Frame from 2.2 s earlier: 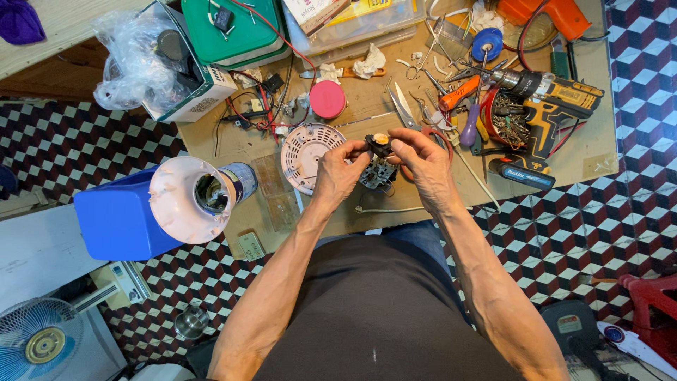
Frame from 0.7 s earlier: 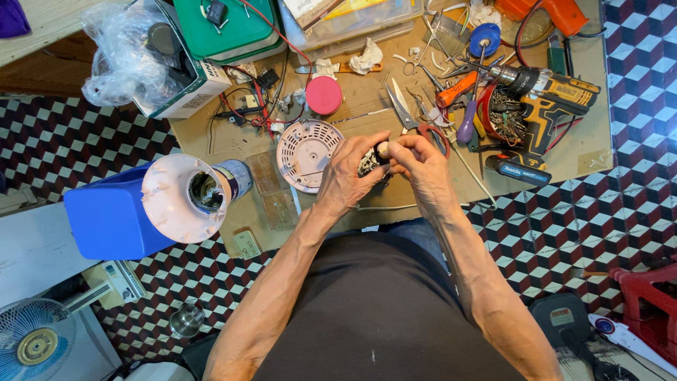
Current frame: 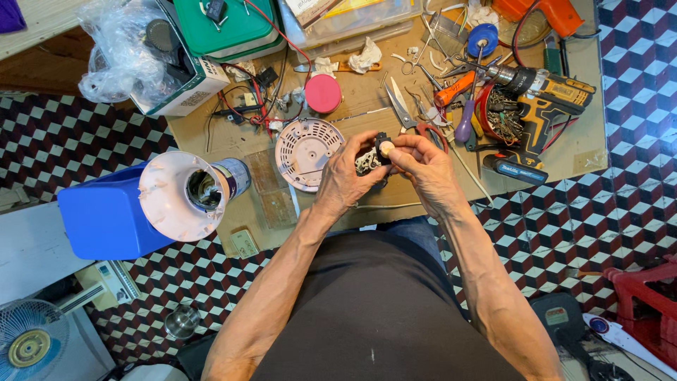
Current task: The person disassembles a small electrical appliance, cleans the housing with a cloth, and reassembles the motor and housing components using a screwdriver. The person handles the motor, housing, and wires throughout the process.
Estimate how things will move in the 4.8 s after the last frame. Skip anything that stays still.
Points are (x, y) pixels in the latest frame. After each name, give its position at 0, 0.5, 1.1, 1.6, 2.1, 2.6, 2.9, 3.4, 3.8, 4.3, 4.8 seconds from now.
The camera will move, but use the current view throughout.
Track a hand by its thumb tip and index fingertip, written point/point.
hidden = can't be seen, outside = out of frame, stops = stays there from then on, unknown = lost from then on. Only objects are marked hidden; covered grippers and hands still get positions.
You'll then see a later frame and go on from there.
electric motor with white end bracket and wires: (369, 163) (378, 162) (376, 164) (386, 162) (376, 159) (372, 161) (371, 164) (374, 158) (371, 149) (365, 146) (365, 147)
small black rotary switch with cream knob: (384, 148) (390, 151) (390, 150) (403, 155) (409, 146) (415, 127) (410, 129) (344, 141) stops
left hand: (386, 170)/(375, 132) (396, 171)/(389, 132) (402, 167)/(378, 134) (403, 169)/(392, 131) (375, 153)/(373, 131) (360, 142)/(356, 127) (356, 156)/(354, 149) (355, 161)/(353, 161) (348, 159)/(353, 157) (341, 160)/(349, 163) (345, 162)/(349, 162)
right hand: (395, 153)/(392, 143) (404, 144)/(399, 144) (419, 149)/(405, 144) (398, 158)/(403, 139) (417, 138)/(407, 136) (416, 121)/(407, 120) (419, 131)/(416, 123) (396, 161)/(395, 160) (400, 120)/(398, 125) (392, 115)/(390, 122) (397, 118)/(397, 125)

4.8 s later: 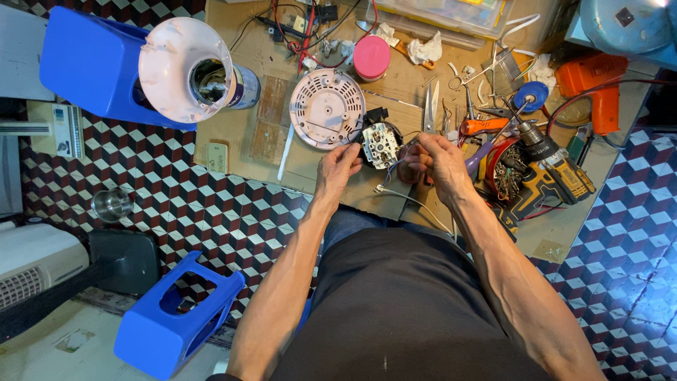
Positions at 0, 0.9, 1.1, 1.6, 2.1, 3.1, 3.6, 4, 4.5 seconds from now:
electric motor with white end bracket and wires: (380, 145) (381, 148) (383, 147) (404, 123) (481, 78) (473, 90) (469, 103) (468, 109) (465, 112)
left hand: (355, 147)/(358, 150) (396, 179)/(356, 131) (402, 169)/(369, 129) (421, 155)/(389, 121) (478, 135)/(479, 32) (482, 119)/(467, 77) (474, 125)/(464, 96) (470, 131)/(460, 108) (470, 132)/(461, 113)
right hand: (423, 135)/(418, 142) (461, 152)/(456, 151) (468, 147)/(461, 145) (481, 138)/(473, 128) (576, 140)/(568, 121) (517, 95)/(521, 81) (511, 105)/(507, 101) (514, 108)/(507, 106) (507, 110)/(499, 107)

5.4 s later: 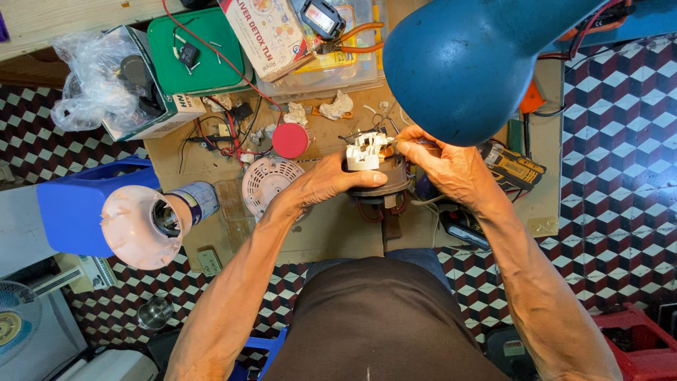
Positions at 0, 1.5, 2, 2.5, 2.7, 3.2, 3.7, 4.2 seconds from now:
left hand: (379, 180)/(378, 157) (385, 188)/(379, 161) (383, 183)/(382, 181) (386, 182)/(381, 182) (387, 179)/(380, 180) (371, 182)/(376, 186) (361, 197)/(365, 170) (350, 179)/(364, 173)
right hand: (403, 147)/(401, 145) (413, 172)/(414, 162) (390, 168)/(390, 156) (393, 166)/(391, 155) (393, 164)/(390, 154) (414, 156)/(409, 143) (403, 172)/(388, 157) (383, 171)/(387, 154)

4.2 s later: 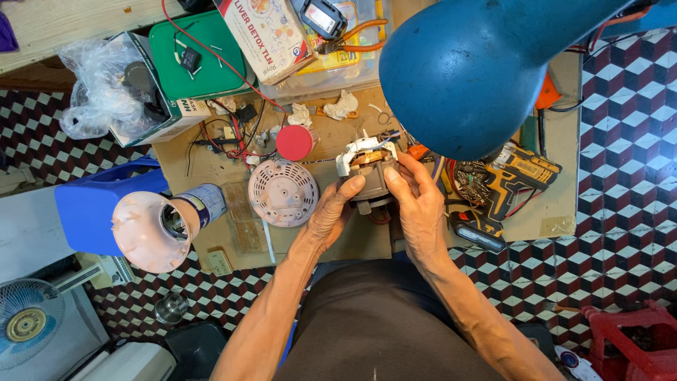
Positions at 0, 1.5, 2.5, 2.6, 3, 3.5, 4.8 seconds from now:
electric motor with white end bracket and wires: (369, 169) (369, 173) (373, 177) (373, 178) (370, 180) (375, 182) (398, 193)
left hand: (356, 180)/(371, 173) (367, 188)/(372, 166) (374, 197)/(375, 175) (373, 198)/(375, 175) (371, 202)/(375, 177) (377, 203)/(375, 176) (415, 238)/(360, 171)
right hand: (390, 172)/(394, 154) (399, 195)/(393, 173) (405, 203)/(397, 181) (404, 203)/(396, 183) (403, 209)/(398, 190) (405, 212)/(400, 190) (435, 207)/(412, 186)

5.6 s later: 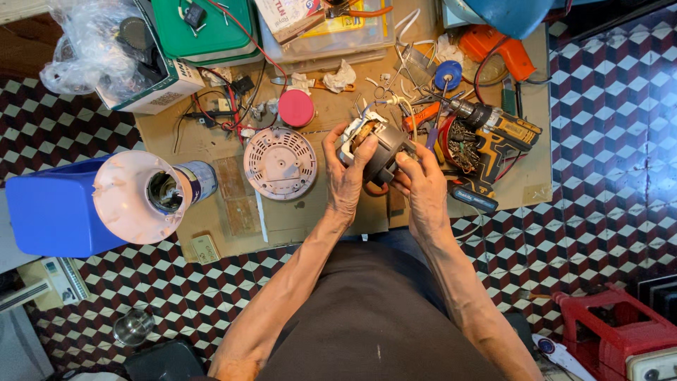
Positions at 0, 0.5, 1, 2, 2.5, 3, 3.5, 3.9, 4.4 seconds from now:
electric motor with white end bracket and wires: (372, 146) (371, 145) (373, 142) (371, 156) (365, 158) (367, 146) (379, 135) stops
left hand: (368, 144)/(346, 125) (369, 145)/(342, 126) (373, 142)/(347, 124) (338, 137)/(370, 139) (333, 145)/(368, 142) (330, 131)/(361, 129) (342, 116)/(372, 118) (345, 115)/(382, 115) (345, 118)/(371, 118)
right hand: (403, 154)/(399, 142) (389, 166)/(395, 149) (396, 164)/(399, 152) (364, 178)/(393, 140) (358, 173)/(385, 138) (369, 169)/(378, 141) (379, 159)/(392, 134) (378, 158)/(409, 124) (381, 158)/(408, 117)

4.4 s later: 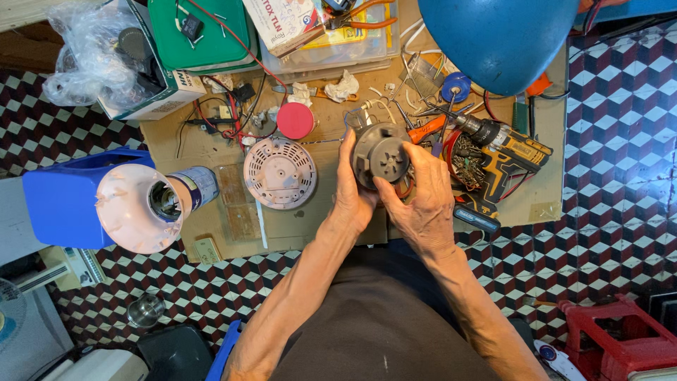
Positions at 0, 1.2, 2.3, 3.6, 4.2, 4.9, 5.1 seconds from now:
electric motor with white end bracket and wires: (381, 157) (379, 160) (381, 158) (381, 136) (386, 122) (397, 128) (400, 133)
left hand: (345, 136)/(373, 134) (383, 160)/(352, 135) (393, 163)/(354, 133) (405, 137)/(359, 105) (411, 116)/(367, 92) (422, 140)/(386, 85) (424, 148)/(386, 91)
right hand: (379, 181)/(409, 142) (402, 194)/(409, 167) (408, 192)/(410, 178) (405, 169)/(389, 170) (409, 158)/(400, 165) (419, 127)/(397, 118) (420, 132)/(395, 123)

